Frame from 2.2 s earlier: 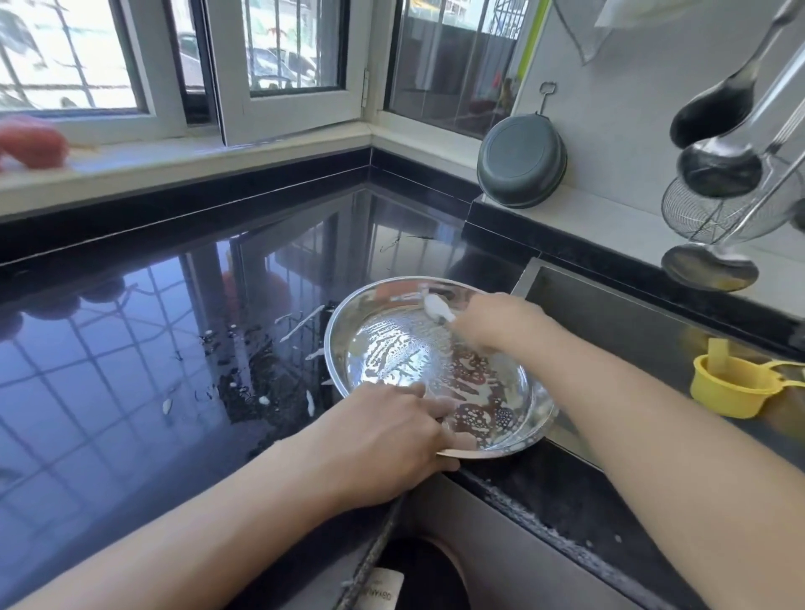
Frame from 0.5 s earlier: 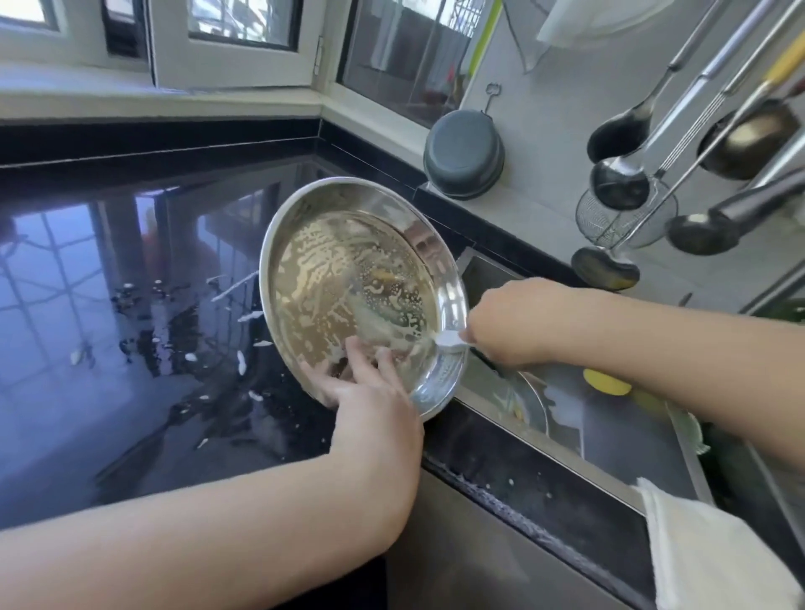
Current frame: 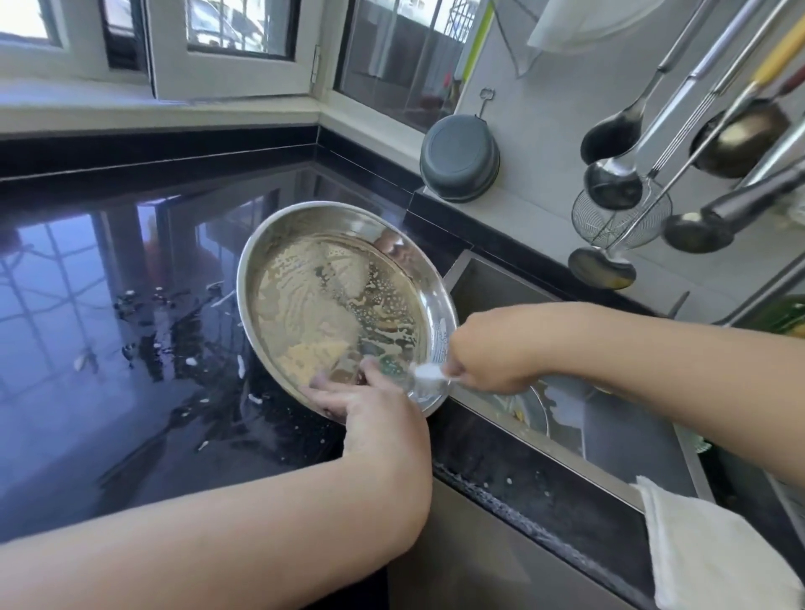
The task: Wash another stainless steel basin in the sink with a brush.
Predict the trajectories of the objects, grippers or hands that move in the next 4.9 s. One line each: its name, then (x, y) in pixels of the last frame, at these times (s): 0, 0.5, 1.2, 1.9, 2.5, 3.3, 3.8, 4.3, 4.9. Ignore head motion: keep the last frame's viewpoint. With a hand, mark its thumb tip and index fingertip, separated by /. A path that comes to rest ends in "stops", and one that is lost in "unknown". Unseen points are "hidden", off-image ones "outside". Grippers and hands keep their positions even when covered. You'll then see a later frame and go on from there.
round stainless steel basin: hidden hidden hidden (365, 317) (436, 281) (418, 272) (383, 267) (380, 268) (377, 274)
small white brush: (440, 370) (430, 404) (457, 405) (470, 390) (467, 382) (464, 377) (416, 379) stops

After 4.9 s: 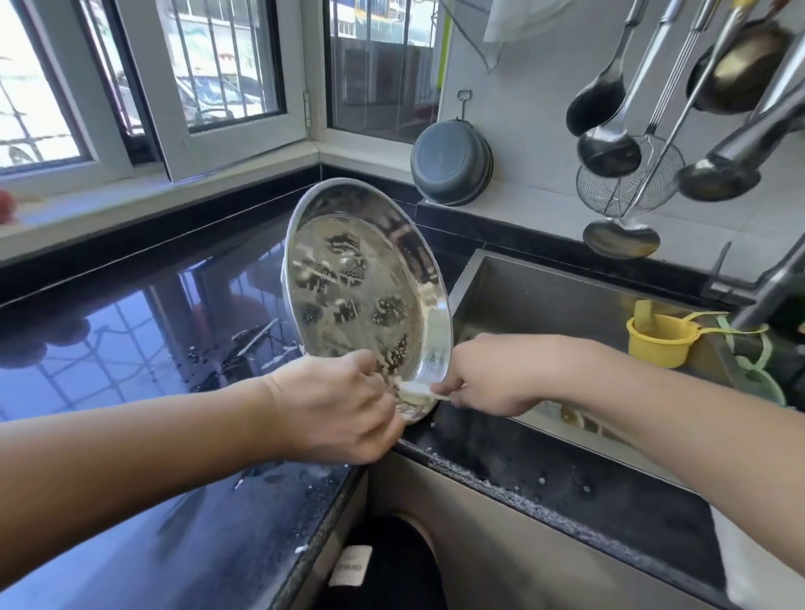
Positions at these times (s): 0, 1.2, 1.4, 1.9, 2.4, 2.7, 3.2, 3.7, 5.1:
round stainless steel basin: (367, 298) (351, 278) (353, 276) (360, 274) (356, 274) (349, 276) (346, 278) (348, 282) (348, 274)
small white brush: (424, 390) (399, 358) (399, 358) (419, 355) (390, 382) (428, 349) (379, 371) (410, 350) (399, 359)
left hand: (368, 399)/(355, 413) (301, 388)/(309, 319) (309, 326)/(284, 299) (303, 332)/(304, 280) (303, 339)/(304, 284) (285, 311)/(296, 261) (308, 345)/(269, 244) (287, 322)/(280, 206) (301, 329)/(273, 217)
right hand: (462, 386)/(444, 395) (435, 376)/(401, 355) (436, 373)/(404, 353) (445, 370)/(428, 363) (406, 406)/(388, 377) (457, 364)/(435, 352) (409, 376)/(393, 380) (451, 355)/(433, 357) (443, 349)/(423, 357)

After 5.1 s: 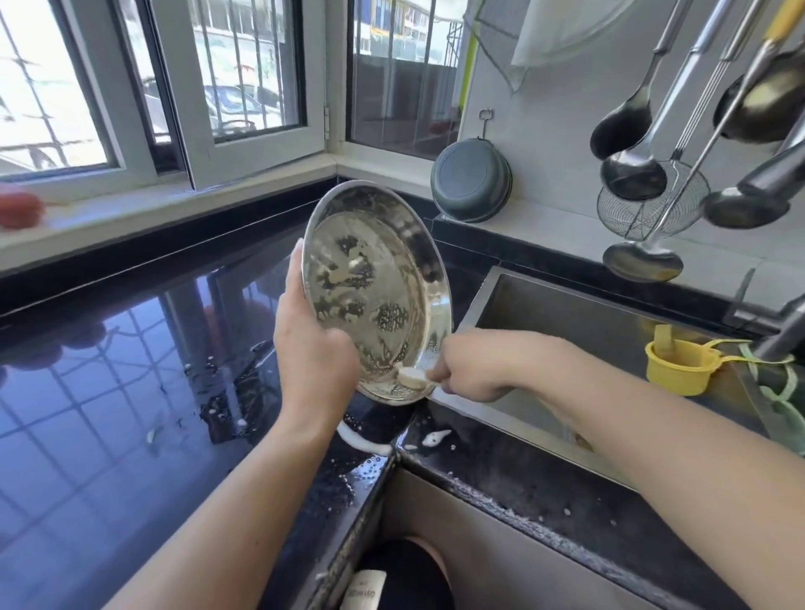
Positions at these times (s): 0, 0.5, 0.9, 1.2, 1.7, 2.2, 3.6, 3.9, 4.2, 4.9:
small white brush: (419, 377) (425, 362) (426, 386) (438, 393) (402, 402) (439, 381) (406, 372) (427, 348) (397, 382) (434, 323)
left hand: (327, 345)/(306, 232) (328, 346)/(301, 235) (326, 339)/(297, 244) (328, 349)/(298, 253) (323, 351)/(294, 253) (321, 345)/(294, 249) (329, 347)/(298, 234) (330, 351)/(314, 263) (325, 354)/(307, 252) (346, 334)/(304, 232)
right hand: (465, 369)/(443, 376) (465, 359)/(448, 362) (448, 396)/(428, 384) (457, 406)/(434, 387) (433, 421)/(407, 407) (466, 389)/(442, 382) (450, 377)/(429, 381) (460, 359)/(435, 351) (445, 387)/(418, 386) (467, 324)/(459, 327)

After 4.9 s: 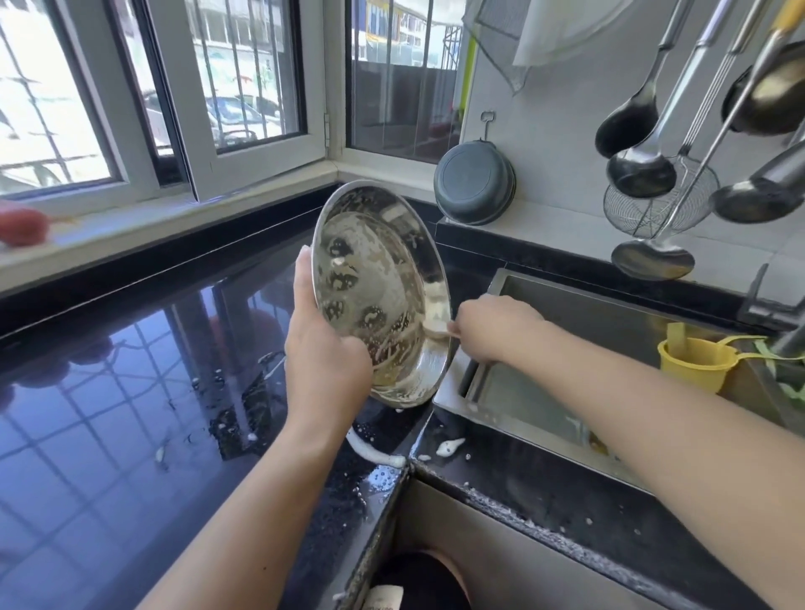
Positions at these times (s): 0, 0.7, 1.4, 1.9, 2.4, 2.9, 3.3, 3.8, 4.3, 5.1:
round stainless steel basin: (382, 293) (375, 296) (380, 295) (379, 295) (380, 293) (369, 292) (363, 294) (375, 298) (378, 297) (371, 298)
small white brush: (443, 330) (425, 309) (378, 249) (387, 263) (359, 304) (416, 338) (389, 379) (441, 344) (437, 348) (414, 387)
left hand: (355, 345)/(310, 242) (345, 351)/(305, 244) (344, 352)/(311, 238) (337, 352)/(313, 238) (340, 332)/(313, 237) (345, 347)/(305, 229) (356, 364)/(303, 308) (320, 349)/(302, 239) (321, 344)/(312, 230) (324, 333)/(292, 258)
right hand: (476, 329)/(468, 332) (442, 330)/(431, 328) (386, 271)/(377, 253) (399, 289)/(385, 261) (388, 331)/(368, 303) (444, 355)/(417, 340) (417, 391)/(393, 392) (486, 357)/(451, 349) (478, 358)/(449, 356) (451, 388)/(426, 388)

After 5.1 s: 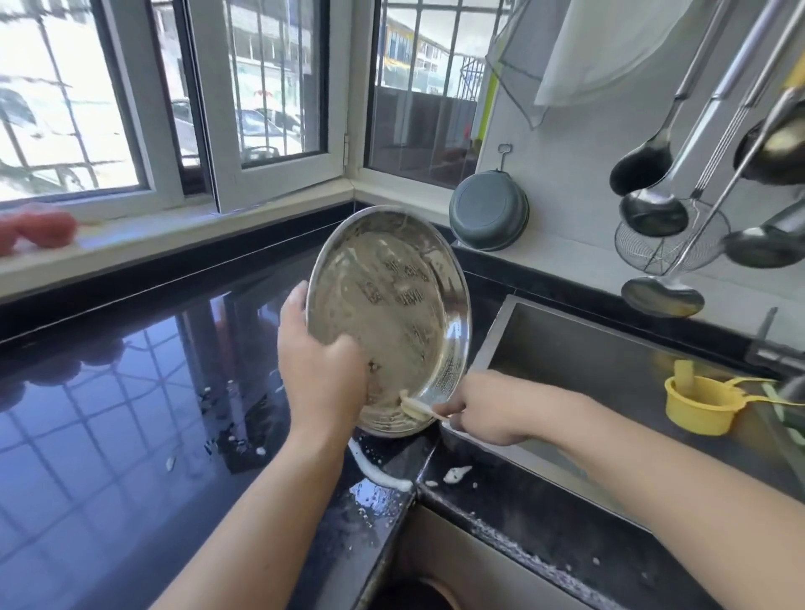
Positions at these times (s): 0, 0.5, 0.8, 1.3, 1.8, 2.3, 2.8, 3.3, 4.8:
small white brush: (424, 410) (439, 398) (403, 417) (431, 426) (367, 419) (458, 357) (449, 357) (432, 397) (403, 421)
left hand: (341, 353)/(316, 277) (351, 397)/(312, 306) (345, 394)/(311, 301) (354, 395)/(313, 305) (321, 355)/(323, 295) (332, 353)/(336, 247) (319, 349)/(343, 242) (370, 398)/(311, 306) (318, 383)/(309, 281)
right hand: (460, 414)/(435, 412) (475, 413)/(460, 412) (434, 424)/(410, 421) (448, 453)/(428, 423) (396, 435)/(379, 434) (496, 372)/(475, 365) (492, 375)/(468, 365) (470, 422)/(456, 419) (437, 431)/(411, 429)

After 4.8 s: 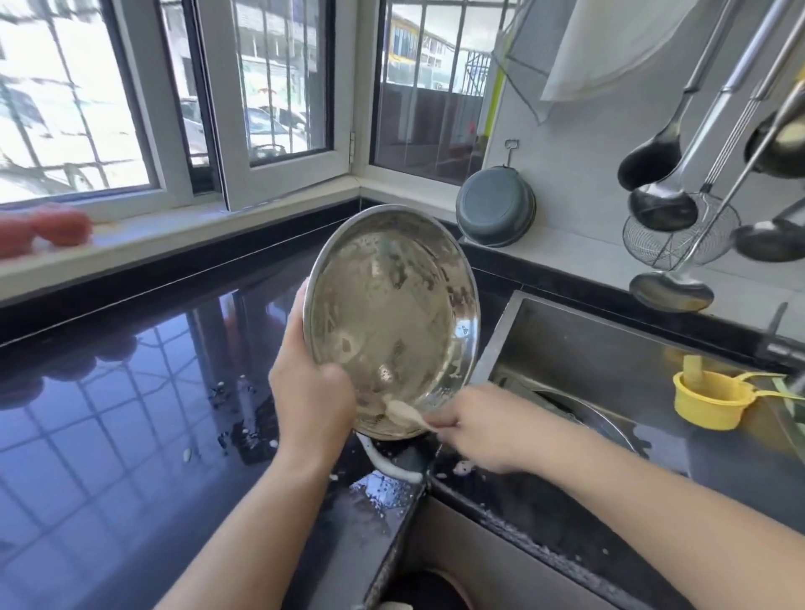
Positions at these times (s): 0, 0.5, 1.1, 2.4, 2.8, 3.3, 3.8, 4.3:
round stainless steel basin: (391, 321) (391, 319) (395, 320) (399, 318) (400, 317) (392, 318) (403, 317) (408, 318)
small white brush: (411, 415) (438, 399) (427, 411) (420, 414) (446, 388) (425, 245) (466, 276) (474, 374)
left hand: (328, 377)/(320, 277) (343, 379)/(330, 292) (344, 378)/(329, 270) (348, 376)/(332, 259) (350, 361)/(349, 243) (355, 321)/(340, 244) (365, 338)/(353, 241) (358, 356)/(359, 245)
right hand: (445, 424)/(419, 423) (465, 410)/(446, 408) (458, 422)/(440, 418) (456, 427)/(439, 432) (478, 402)/(466, 406) (467, 245)/(462, 247) (503, 281)/(501, 281) (502, 390)/(508, 412)

